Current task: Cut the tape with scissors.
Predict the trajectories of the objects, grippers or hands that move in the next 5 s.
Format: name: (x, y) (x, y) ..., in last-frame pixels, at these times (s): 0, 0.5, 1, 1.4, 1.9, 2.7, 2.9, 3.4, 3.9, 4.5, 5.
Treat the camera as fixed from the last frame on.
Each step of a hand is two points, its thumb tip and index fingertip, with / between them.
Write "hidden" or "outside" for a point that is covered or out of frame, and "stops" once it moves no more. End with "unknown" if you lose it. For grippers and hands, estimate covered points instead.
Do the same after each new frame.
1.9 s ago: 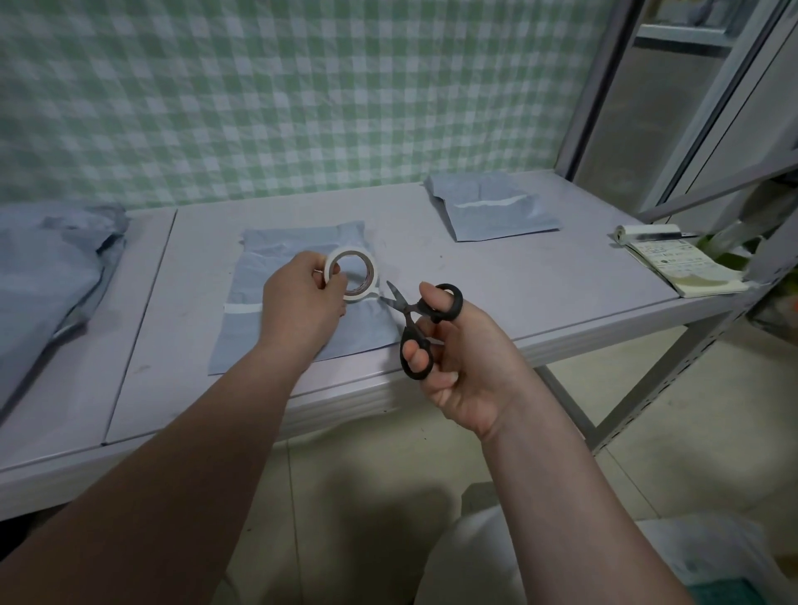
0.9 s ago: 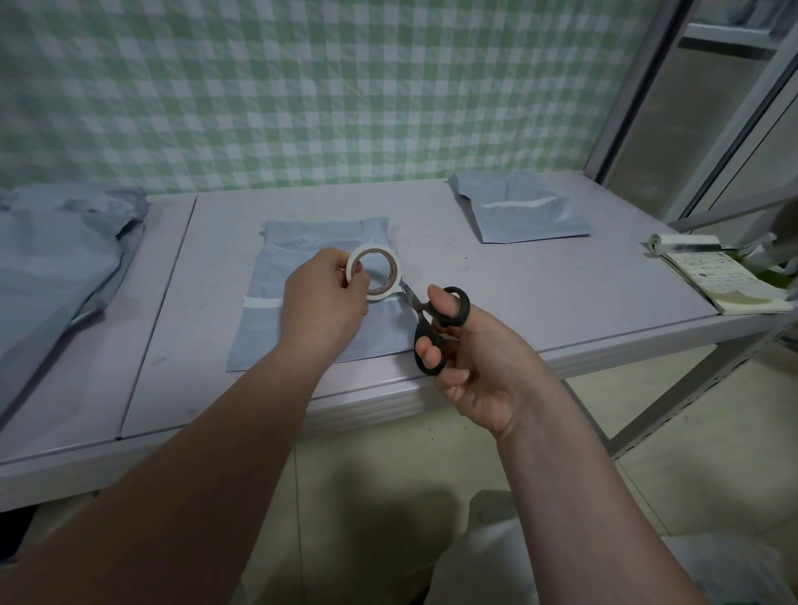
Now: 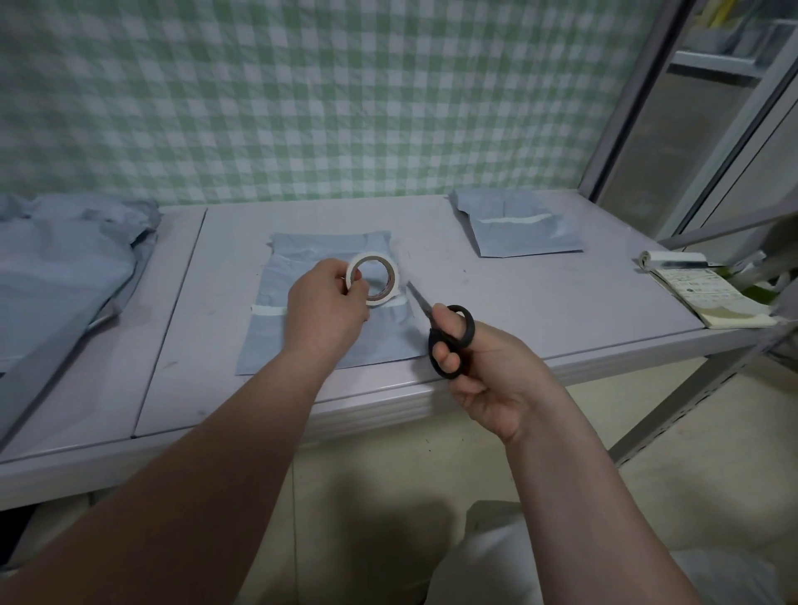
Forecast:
white tape roll: (373, 278) (300, 248) (234, 283) (217, 300) (211, 303) (202, 307) stops
black-handled scissors: (438, 324) (441, 303) (421, 283) (432, 295) (445, 310) stops
light blue fabric pouch with white tape strip: (332, 299) (332, 299) (332, 299) (332, 299) (335, 257) (569, 173) (545, 204) (528, 246) (539, 248) (545, 241) (545, 241)
left hand: (356, 276)/(362, 279) (307, 250)/(304, 258) (229, 276)/(224, 285) (203, 294)/(208, 291) (282, 265)/(289, 272) (509, 184)/(510, 162) (511, 221)/(519, 199) (491, 249)/(490, 242) (496, 256)/(498, 260) (388, 207)/(358, 242) (119, 301)/(122, 305)
right hand: (428, 310)/(446, 330) (464, 313)/(455, 310) (432, 285)/(436, 282) (411, 289)/(421, 288) (389, 225)/(387, 216) (594, 168)/(576, 155) (589, 192)/(561, 188) (592, 245)/(596, 241) (612, 235)/(601, 235) (426, 241)/(412, 253) (196, 288)/(194, 295)

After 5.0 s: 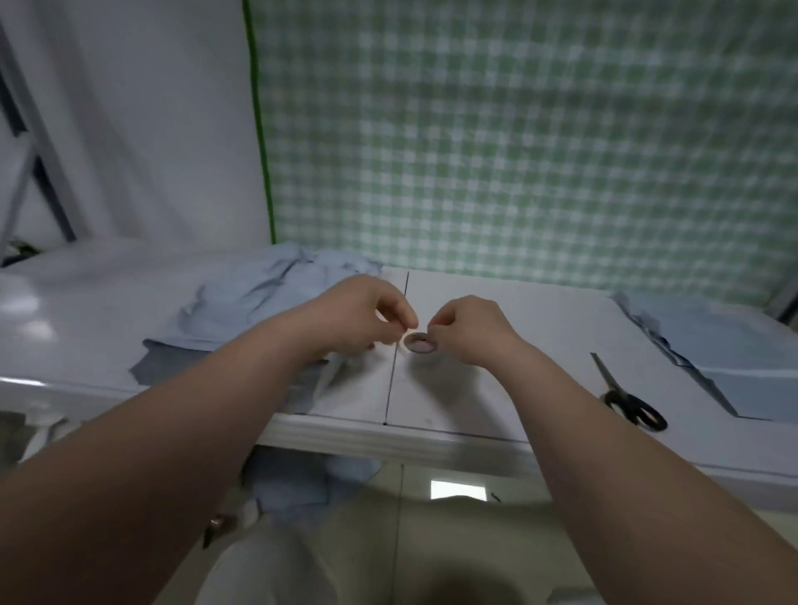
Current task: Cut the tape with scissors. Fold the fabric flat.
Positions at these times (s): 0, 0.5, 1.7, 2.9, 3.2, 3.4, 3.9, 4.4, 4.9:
light blue fabric pouch with grey flap: (305, 318) (308, 329) (460, 239) (515, 376) (518, 394) (516, 400) (494, 401) stops
left hand: (410, 329)/(409, 332) (273, 354)/(289, 317) (431, 203)/(454, 198) (449, 376)/(455, 372) (461, 413)/(443, 412) (487, 348)/(464, 367) (505, 346)/(480, 309) (513, 336)/(510, 309) (497, 343)/(494, 322)
right hand: (433, 330)/(427, 335) (337, 356)/(341, 330) (553, 191)/(531, 180) (605, 411)/(580, 404) (600, 428)/(595, 424) (579, 381)/(577, 393) (514, 345)/(530, 328) (517, 353)/(550, 326) (520, 355)/(531, 338)

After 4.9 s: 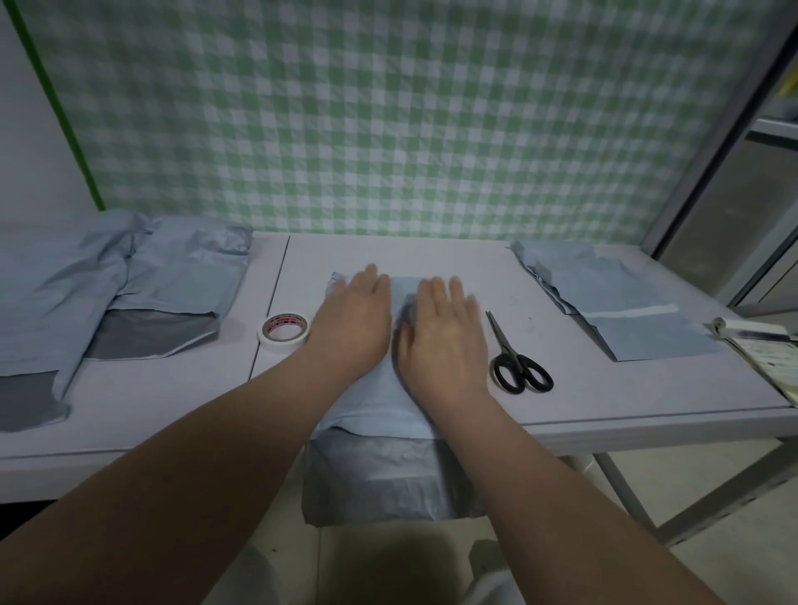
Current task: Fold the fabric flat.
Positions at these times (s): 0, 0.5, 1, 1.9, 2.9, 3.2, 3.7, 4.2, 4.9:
light blue fabric pouch with grey flap: (388, 380) (389, 374) (393, 355) (395, 348) (389, 362) (390, 365) (394, 343) stops
left hand: (386, 313)/(382, 290) (392, 327)/(403, 301) (395, 318)/(396, 288) (390, 334)/(380, 309) (344, 386)/(335, 377) (360, 478)/(358, 405) (346, 389)/(316, 411) (320, 352)/(301, 386) (313, 368)/(303, 388)
right hand: (410, 326)/(422, 304) (399, 332)/(401, 319) (400, 321)/(402, 295) (401, 322)/(408, 323) (432, 380)/(440, 391) (406, 497)/(419, 390) (467, 402)/(467, 407) (470, 363)/(481, 390) (461, 365)/(466, 386)

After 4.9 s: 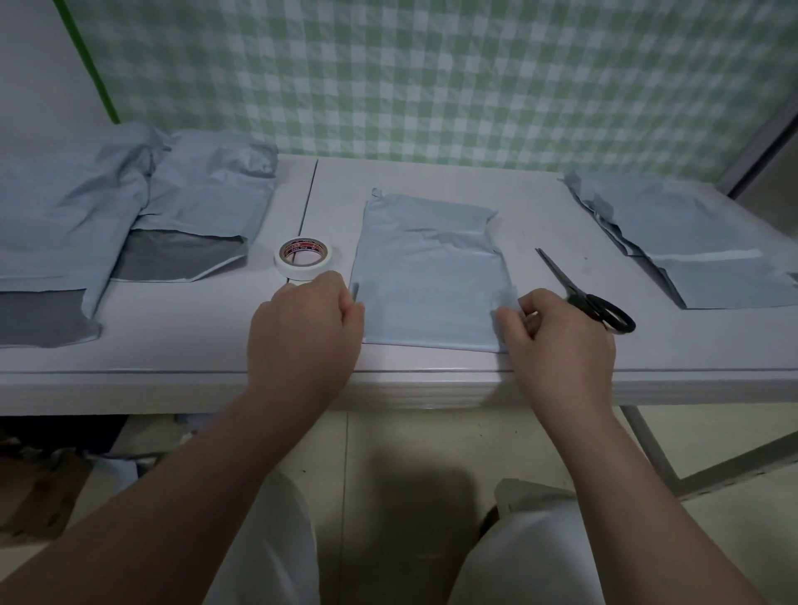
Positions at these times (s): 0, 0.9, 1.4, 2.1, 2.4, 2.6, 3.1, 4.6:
left hand: (348, 300)/(338, 320) (401, 359)/(394, 318) (407, 366)/(397, 321) (409, 366)/(404, 316) (410, 358)/(413, 300) (411, 348)/(420, 295) (404, 364)/(396, 325) (456, 336)/(459, 347)
right hand: (510, 304)/(513, 327) (505, 301)/(508, 315) (494, 302)/(509, 283) (481, 374)/(480, 343) (489, 362)/(481, 346) (496, 313)/(487, 303) (471, 309)/(461, 292) (459, 383)/(461, 359)

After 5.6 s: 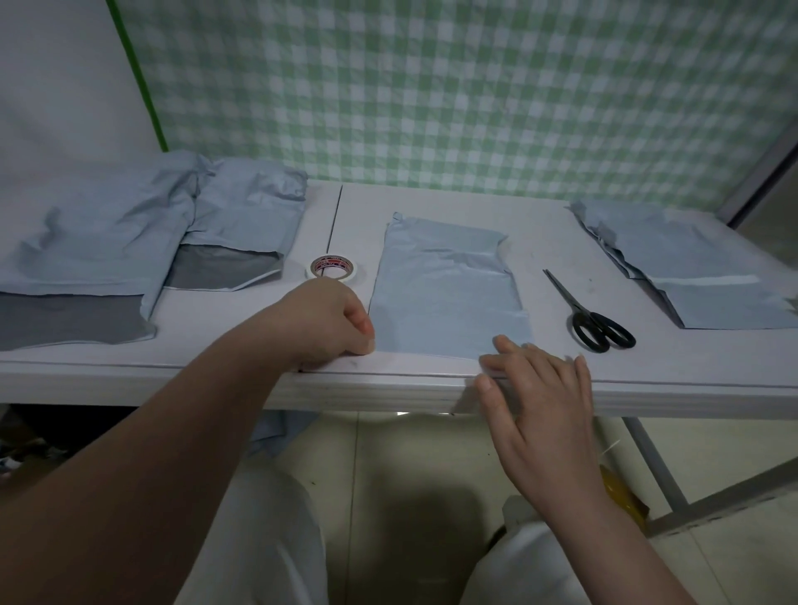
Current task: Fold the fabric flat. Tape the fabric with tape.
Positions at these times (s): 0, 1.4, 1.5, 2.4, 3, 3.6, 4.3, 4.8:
white tape roll: (332, 269) (332, 269) (332, 269) (332, 269) (336, 269) (440, 336) (462, 342) (482, 371)
left hand: (374, 346)/(374, 345) (445, 372)/(435, 383) (440, 364)/(428, 377) (363, 344)/(360, 354) (335, 280)/(338, 274) (422, 313)/(438, 324) (439, 322)/(458, 306) (434, 323)/(439, 341)
right hand: (485, 374)/(475, 367) (484, 370)/(485, 371) (492, 368)/(493, 373) (520, 368)/(526, 357) (534, 341)/(533, 331) (475, 341)/(474, 315) (451, 362)/(463, 359) (463, 359)/(470, 390)

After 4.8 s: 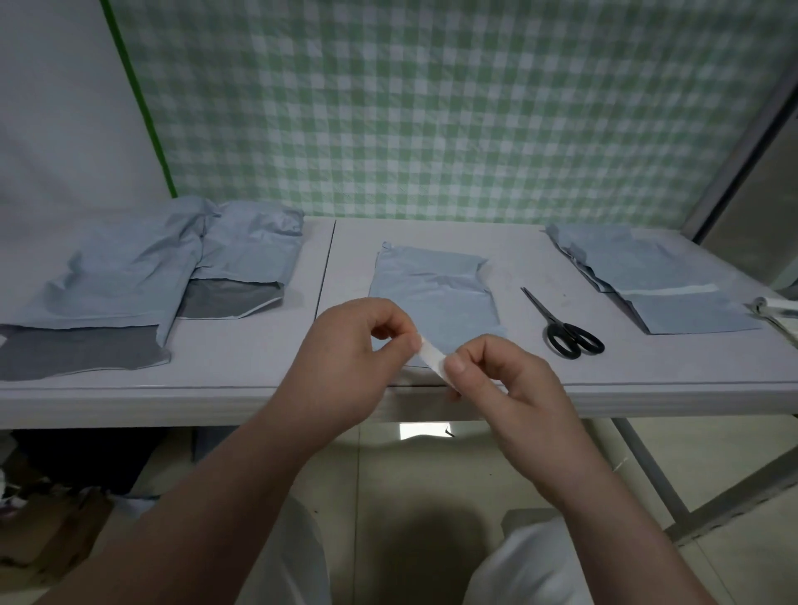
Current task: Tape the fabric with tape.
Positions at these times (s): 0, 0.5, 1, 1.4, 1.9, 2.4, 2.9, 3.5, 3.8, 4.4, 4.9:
white tape roll: (456, 372) (470, 295) (439, 286) (430, 299) (420, 294) (423, 298) (425, 298) (427, 301) (434, 301) (448, 305) (448, 301)
left hand: (416, 335)/(420, 348) (381, 256)/(386, 270) (374, 286)/(367, 303) (372, 298)/(365, 312) (366, 299)/(361, 313) (365, 309)/(354, 308) (388, 323)/(383, 300) (414, 339)/(398, 302) (411, 338)/(396, 297) (422, 340)/(415, 299) (433, 339)/(420, 301)
right hand: (439, 362)/(448, 389) (441, 272)/(473, 310) (433, 260)/(448, 294) (428, 282)/(432, 304) (417, 284)/(417, 302) (414, 287)/(415, 307) (415, 286)/(418, 308) (435, 301)/(419, 282) (445, 301)/(430, 267) (460, 296)/(438, 272) (451, 299)/(447, 292)

